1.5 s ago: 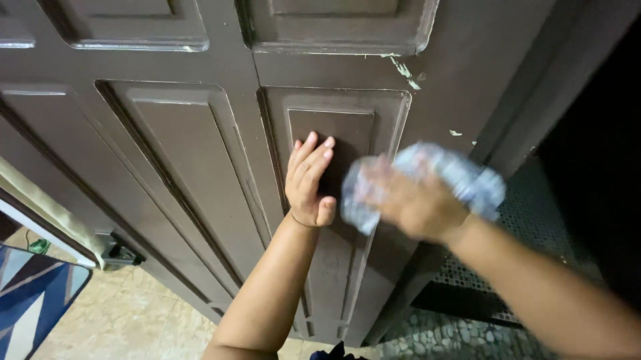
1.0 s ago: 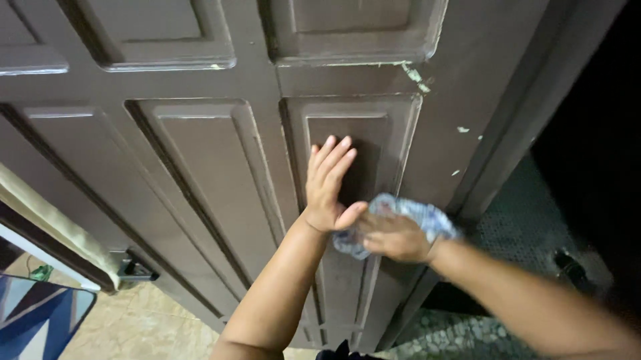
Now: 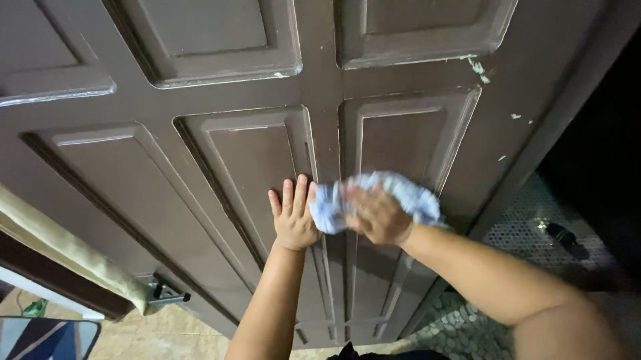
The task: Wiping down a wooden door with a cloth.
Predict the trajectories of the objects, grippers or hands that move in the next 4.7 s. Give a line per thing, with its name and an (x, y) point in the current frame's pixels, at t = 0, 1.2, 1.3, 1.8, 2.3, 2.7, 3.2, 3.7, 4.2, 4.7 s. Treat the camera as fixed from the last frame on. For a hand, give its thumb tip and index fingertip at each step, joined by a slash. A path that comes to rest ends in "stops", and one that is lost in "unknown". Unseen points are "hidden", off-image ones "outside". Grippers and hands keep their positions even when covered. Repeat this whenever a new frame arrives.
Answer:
blue and white checked cloth: (373, 200) (392, 167) (420, 111) (423, 195) (429, 231) (480, 174) (448, 276) (464, 126) (427, 205) (421, 245)
left hand: (324, 208)/(312, 182) (323, 210)/(308, 182) (322, 207)/(307, 181) (326, 207)/(310, 182) (375, 228)/(379, 209) (400, 223)/(397, 202) (449, 248)/(443, 218) (457, 153)/(437, 114) (430, 203)/(445, 197) (427, 252)/(443, 250)
right hand: (354, 220)/(345, 204) (370, 189)/(359, 188) (389, 125)/(385, 122) (400, 218)/(395, 208) (414, 235)/(425, 226) (459, 187)/(472, 183) (446, 272)/(438, 259) (611, 133)/(629, 102) (495, 111)/(507, 71) (501, 113)/(501, 78)

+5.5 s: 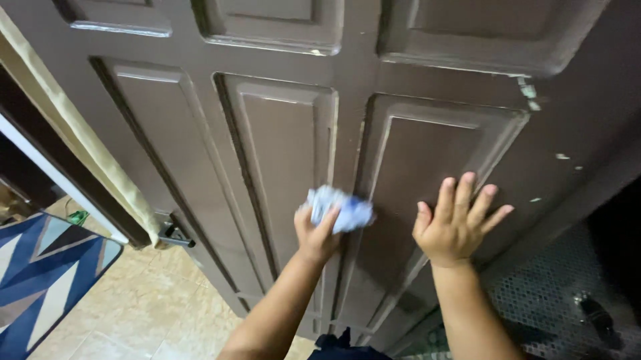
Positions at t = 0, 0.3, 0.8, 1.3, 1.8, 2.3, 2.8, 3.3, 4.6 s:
blue and white checked cloth: (340, 209) (373, 104) (374, 166) (350, 230) (330, 161) (272, 105) (331, 211) (401, 231) (344, 145)
left hand: (336, 219)/(338, 209) (374, 129)/(376, 107) (360, 176)/(346, 153) (346, 237)/(356, 236) (331, 178)/(340, 174) (280, 135)/(272, 118) (332, 227)/(335, 217) (396, 256)/(410, 248) (359, 170)/(358, 163)
right hand: (423, 203)/(452, 176) (397, 208)/(417, 184) (394, 217)/(403, 196) (393, 218)/(401, 197) (394, 221)/(403, 200) (388, 221)/(398, 199) (390, 220)/(399, 200) (497, 198)/(526, 173) (491, 201)/(530, 176)

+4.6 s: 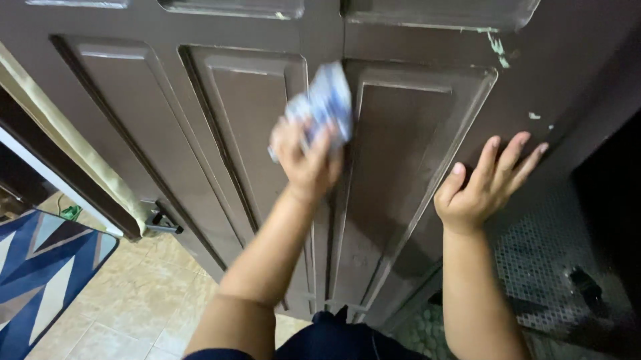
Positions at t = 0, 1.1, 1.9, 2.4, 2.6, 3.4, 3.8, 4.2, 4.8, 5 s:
blue and white checked cloth: (317, 112) (309, 209) (202, 136) (229, 202) (211, 139) (164, 154) (115, 44) (91, 118) (102, 141) (48, 40)
left hand: (334, 139)/(330, 129) (306, 227)/(317, 219) (203, 140)/(196, 141) (239, 211)/(236, 206) (211, 153)/(204, 145) (141, 160)/(176, 136) (181, 204)/(171, 210) (196, 239)/(187, 232) (192, 242)/(187, 229) (175, 221)/(176, 211)
right hand: (462, 165)/(498, 136) (349, 201)/(371, 176) (300, 156)/(310, 128) (301, 155)/(311, 128) (301, 155)/(311, 127) (159, 184)/(171, 146) (136, 78)/(105, 38) (109, 117)/(102, 106) (112, 147)/(106, 143) (68, 64)/(50, 52)

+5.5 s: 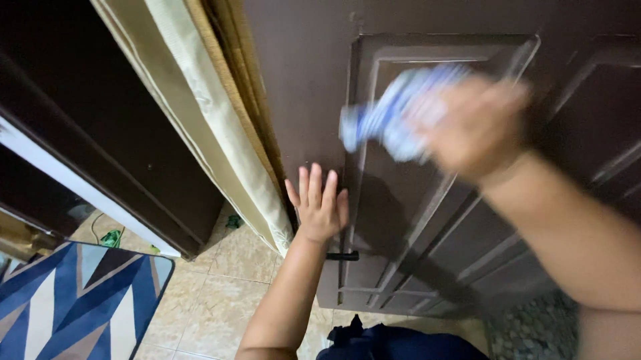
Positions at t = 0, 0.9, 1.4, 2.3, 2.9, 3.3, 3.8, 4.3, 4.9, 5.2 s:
blue and white checked cloth: (403, 112) (364, 158) (445, 125) (600, 77) (628, 52) (441, 188) (385, 191) (349, 198) outside outside
left hand: (341, 188)/(329, 170) (344, 173)/(321, 149) (369, 160)/(363, 135) (426, 124)/(412, 91) (426, 122)/(411, 87) (428, 129)/(419, 92) (319, 154)/(310, 126) (319, 171)/(315, 147) stops
right hand: (410, 126)/(429, 119) (367, 185)/(352, 170) (447, 144)/(446, 139) (588, 104)/(603, 93) (618, 72)/(617, 66) (452, 199)/(441, 193) (392, 199)/(383, 194) (343, 210)/(344, 206) (367, 8)/outside (346, 9)/outside

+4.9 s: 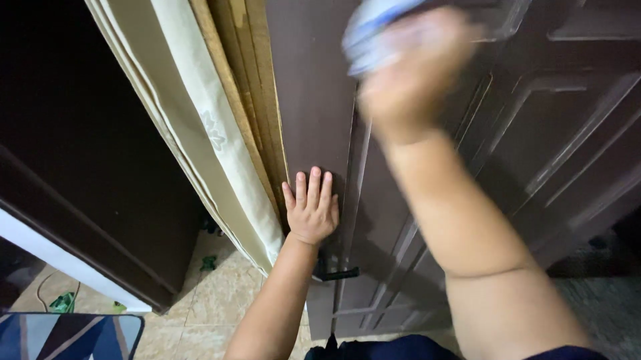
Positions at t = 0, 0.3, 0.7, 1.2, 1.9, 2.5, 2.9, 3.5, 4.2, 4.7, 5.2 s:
blue and white checked cloth: (386, 30) (344, 34) (304, 113) (358, 235) (405, 241) (371, 252) (313, 269) (365, 256) (384, 257) (361, 237) (390, 193)
left hand: (332, 195)/(327, 173) (330, 196)/(325, 173) (332, 197)/(327, 174) (332, 196)/(328, 174) (334, 278)/(336, 250) (318, 286)/(316, 266) (310, 291)/(314, 274) (347, 277)/(338, 267) (353, 274)/(347, 264) (355, 272)/(342, 265) (348, 276)/(342, 269)
right hand: (387, 49)/(397, 28) (372, 51)/(374, 37) (310, 132)/(297, 124) (364, 242)/(364, 236) (409, 253)/(411, 239) (385, 262)/(369, 254) (331, 277)/(319, 260) (364, 267)/(355, 255) (375, 272)/(381, 273) (367, 246)/(369, 241) (377, 199)/(387, 197)

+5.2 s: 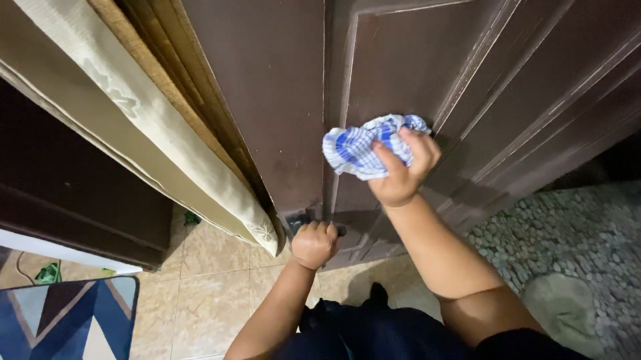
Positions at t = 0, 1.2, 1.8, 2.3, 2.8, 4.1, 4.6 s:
blue and white checked cloth: (373, 146) (484, 47) (532, 36) (456, 153) (477, 157) (385, 141) (449, 114)
left hand: (336, 236)/(329, 231) (397, 106)/(407, 77) (375, 159)/(366, 138) (376, 158)/(366, 137) (376, 157)/(367, 137) (372, 176)/(368, 157) (440, 137)/(429, 107)
right hand: (358, 155)/(369, 151) (470, 69)/(475, 59) (526, 57)/(536, 48) (463, 166)/(463, 161) (462, 166)/(466, 166) (386, 151)/(391, 140) (487, 189)/(484, 130)

